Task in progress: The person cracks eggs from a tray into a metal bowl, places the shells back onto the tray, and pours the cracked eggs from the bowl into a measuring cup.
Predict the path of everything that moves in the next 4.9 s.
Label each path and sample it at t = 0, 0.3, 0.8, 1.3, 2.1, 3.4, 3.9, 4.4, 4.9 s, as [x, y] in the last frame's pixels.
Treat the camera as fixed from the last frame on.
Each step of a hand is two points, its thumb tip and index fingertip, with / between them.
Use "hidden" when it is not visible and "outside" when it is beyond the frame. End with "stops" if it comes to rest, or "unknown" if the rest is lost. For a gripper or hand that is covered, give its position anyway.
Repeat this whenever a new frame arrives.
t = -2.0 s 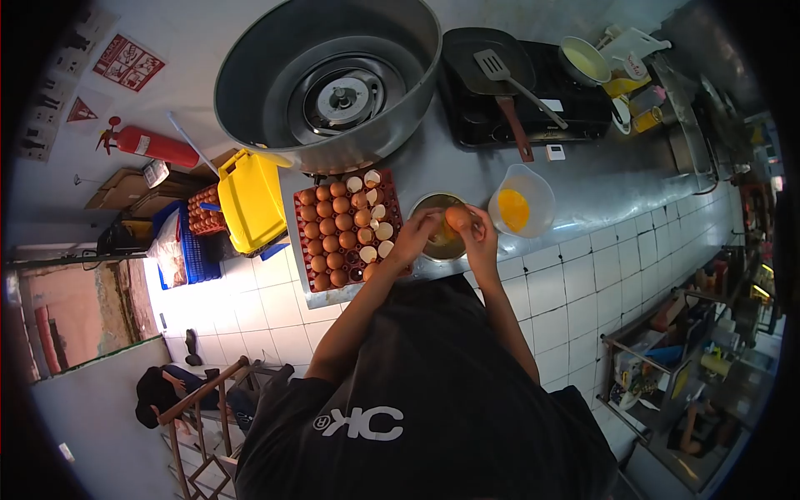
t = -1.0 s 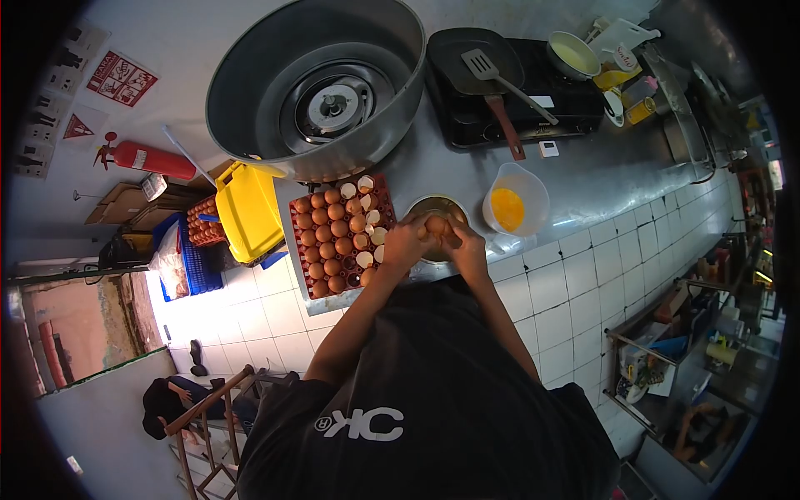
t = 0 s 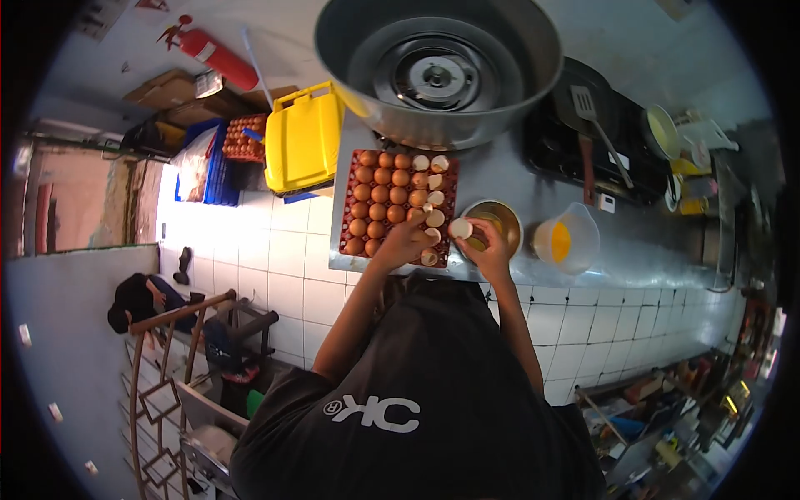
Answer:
brown egg: [461, 229] [390, 244] stops
brown egg: [374, 247] [355, 246] [362, 255] [375, 237] [487, 233] [475, 233] [470, 233] [467, 231] hidden
brown egg: [396, 214] [396, 214] [395, 213] [406, 215] [522, 237] [493, 237] [488, 232] [487, 229] [499, 224]
left hand: [436, 241]/[433, 218] [343, 230]/[347, 222] [343, 239]/[363, 237] [360, 220]/[382, 221] [498, 217]/[505, 223] [492, 246]/[486, 227] [489, 240]/[483, 221] [480, 237]/[481, 219] [489, 227]/[498, 214]
right hand: [458, 241]/[467, 220] [393, 258]/[389, 234] [393, 223]/[389, 208] [400, 229]/[404, 204] [525, 242]/[533, 231] [492, 247]/[503, 234] [488, 242]/[502, 224] [493, 245]/[502, 228] [506, 241]/[516, 227]

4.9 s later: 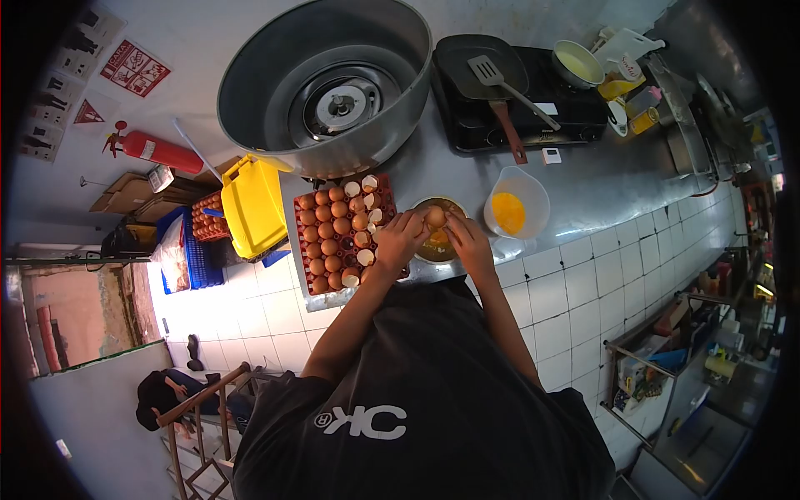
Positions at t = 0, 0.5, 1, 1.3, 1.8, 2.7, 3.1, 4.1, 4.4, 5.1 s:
brown egg: [435, 217] [439, 233] [349, 253] [344, 251] hidden hidden hidden hidden hidden hidden
brown egg: hidden [314, 285] [310, 287] [305, 298] [329, 274] [430, 238] [433, 232] [426, 230] stops
brown egg: hidden [339, 226] [339, 226] [340, 224] [341, 224] [445, 233] [461, 241] [458, 235] [452, 236] [439, 218]
left hand: [423, 223]/[425, 209] [426, 243]/[424, 224] [308, 282]/[305, 273] [296, 292]/[301, 282] [316, 267]/[330, 256] [425, 207]/[448, 220] [432, 213]/[442, 213] [440, 236]/[433, 217] [436, 236]/[431, 218] [430, 227]/[434, 208]
right hand: [446, 231]/[449, 214] [436, 241]/[438, 218] [347, 266]/[339, 243] [341, 232]/[336, 218] [343, 235]/[336, 212] [446, 243]/[452, 221] [458, 228]/[455, 224] [442, 233]/[449, 218] [440, 235]/[448, 220] [448, 235]/[452, 215]

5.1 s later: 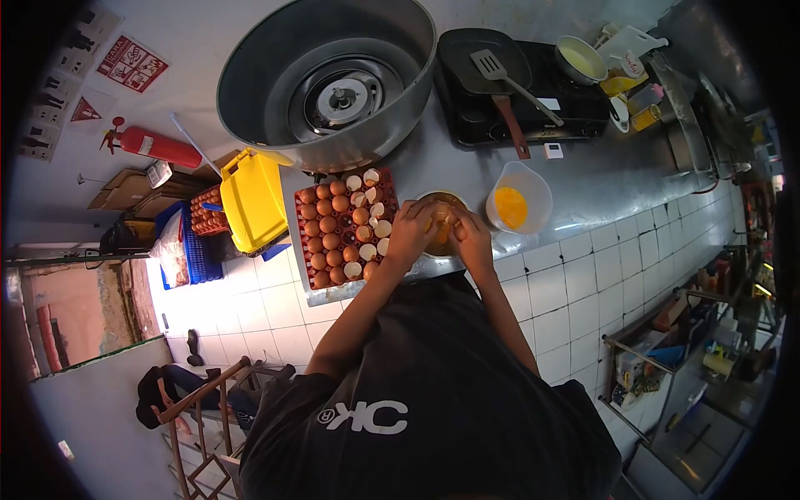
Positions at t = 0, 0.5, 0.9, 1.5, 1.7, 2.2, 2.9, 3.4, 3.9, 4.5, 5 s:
small metal bowl: [440, 224] [440, 224] [440, 224] [440, 224] [440, 224] [440, 224] [440, 224] [438, 221] [462, 203] [551, 185] [573, 184]
brown egg: [426, 222] [409, 223] [337, 233] [321, 231] [316, 241] [340, 237] hidden hidden hidden hidden hidden
brown egg: [442, 212] [437, 229] [362, 221] [354, 236] [344, 238] hidden hidden hidden hidden hidden hidden
left hand: [433, 222]/[437, 203] [405, 228]/[405, 214] [331, 232]/[330, 226] [317, 232]/[311, 230] [311, 241]/[306, 240] [335, 238]/[328, 237] [330, 253]/[327, 250] [350, 255]/[354, 242] [384, 256]/[389, 246] [395, 256]/[399, 249] [406, 251]/[410, 244]
right hand: [451, 230]/[455, 210] [424, 230]/[428, 215] [349, 232]/[353, 222] [352, 237]/[346, 229] [347, 233]/[337, 232] [357, 239]/[352, 228] [350, 230]/[345, 214] [454, 238]/[463, 230] [489, 221]/[496, 202] [576, 211]/[588, 190] [600, 206]/[617, 197]

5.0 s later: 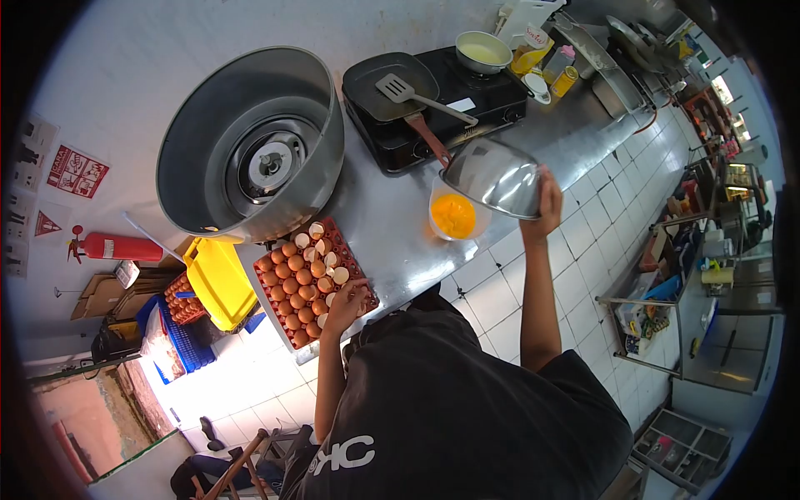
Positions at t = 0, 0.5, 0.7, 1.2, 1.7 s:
small metal bowl: [495, 179] [531, 173] [484, 183] [522, 188] [389, 266]
left hand: [366, 290]/[368, 282] [369, 287]/[372, 280] [372, 287]/[374, 280] [358, 308]/[359, 296] [385, 354]/[393, 329]
right hand: [531, 187]/[544, 174] [559, 183]/[587, 172] [517, 201]/[524, 179] [530, 216]/[523, 215] [413, 286]/[411, 281]

